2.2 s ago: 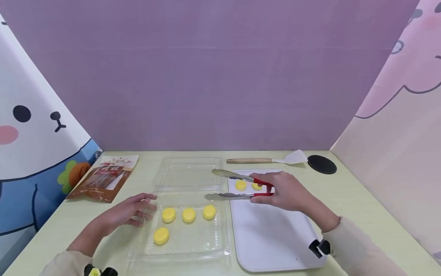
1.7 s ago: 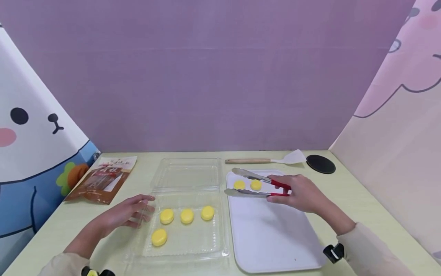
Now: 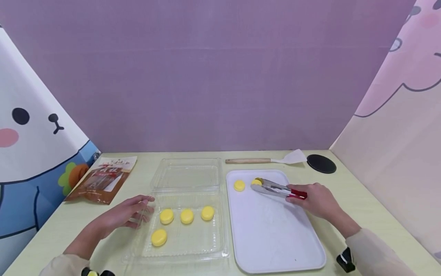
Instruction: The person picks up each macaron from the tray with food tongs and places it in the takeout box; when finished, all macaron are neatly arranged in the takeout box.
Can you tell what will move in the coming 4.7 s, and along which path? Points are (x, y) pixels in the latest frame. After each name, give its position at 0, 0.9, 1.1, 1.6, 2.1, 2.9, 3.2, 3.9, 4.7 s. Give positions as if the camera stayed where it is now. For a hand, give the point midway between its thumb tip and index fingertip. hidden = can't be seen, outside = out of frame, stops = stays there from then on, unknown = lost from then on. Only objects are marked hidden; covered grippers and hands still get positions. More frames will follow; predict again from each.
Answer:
red-handled metal tongs: (289, 192) (287, 185) (284, 183) (269, 185) (247, 197) (222, 214) (218, 217) (220, 214) (252, 190)
yellow macaron: (256, 184) (254, 177) (248, 177) (230, 182) (205, 202) (184, 226) (183, 232) (184, 235) (184, 235)
right hand: (286, 195) (284, 188) (280, 186) (265, 188) (242, 201) (216, 219) (214, 222) (214, 219) (248, 192)

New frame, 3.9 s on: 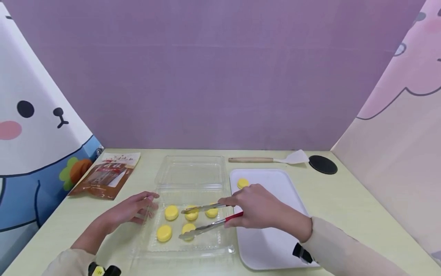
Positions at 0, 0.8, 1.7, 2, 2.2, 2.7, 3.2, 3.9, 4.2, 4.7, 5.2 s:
red-handled metal tongs: (226, 212) (257, 188) (274, 188) (275, 190) (275, 190) (276, 190) (279, 186) (266, 196) (257, 205) (248, 208) (239, 209)
yellow macaron: (243, 183) (243, 183) (243, 183) (243, 183) (243, 183) (245, 184) (243, 179) (226, 195) (216, 211) (216, 221) (207, 229)
right hand: (221, 216) (253, 190) (270, 191) (270, 192) (271, 193) (273, 193) (275, 189) (261, 199) (252, 209) (248, 216) (241, 218)

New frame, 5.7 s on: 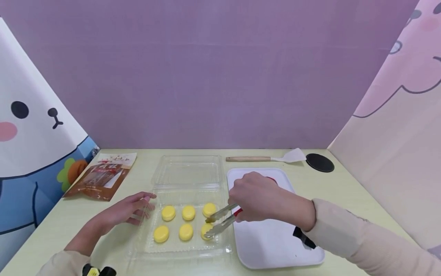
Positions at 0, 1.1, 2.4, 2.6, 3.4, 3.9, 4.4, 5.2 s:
red-handled metal tongs: (236, 209) (282, 189) (332, 197) (332, 200) (328, 205) stops
yellow macaron: (207, 231) (220, 221) stops
right hand: (239, 217) (274, 191) (329, 195) (330, 198) (324, 208) (316, 193) (247, 175) (222, 164)

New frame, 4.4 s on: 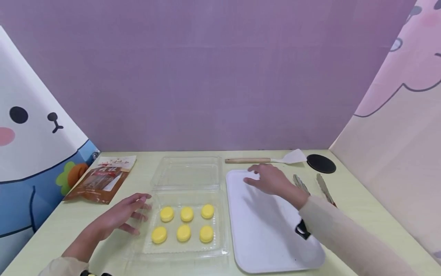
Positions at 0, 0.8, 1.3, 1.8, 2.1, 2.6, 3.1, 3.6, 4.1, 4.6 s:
clear plastic hinged takeout box: (184, 219) (184, 219) (186, 214) (185, 209) stops
left hand: (146, 198) (145, 206) (147, 202) (147, 197) (147, 194) (137, 186) (147, 195) (148, 196) (149, 196) (144, 197)
right hand: (245, 176) (221, 166) (219, 160) (220, 156) (221, 164) (225, 197) (226, 209) (222, 237) stops

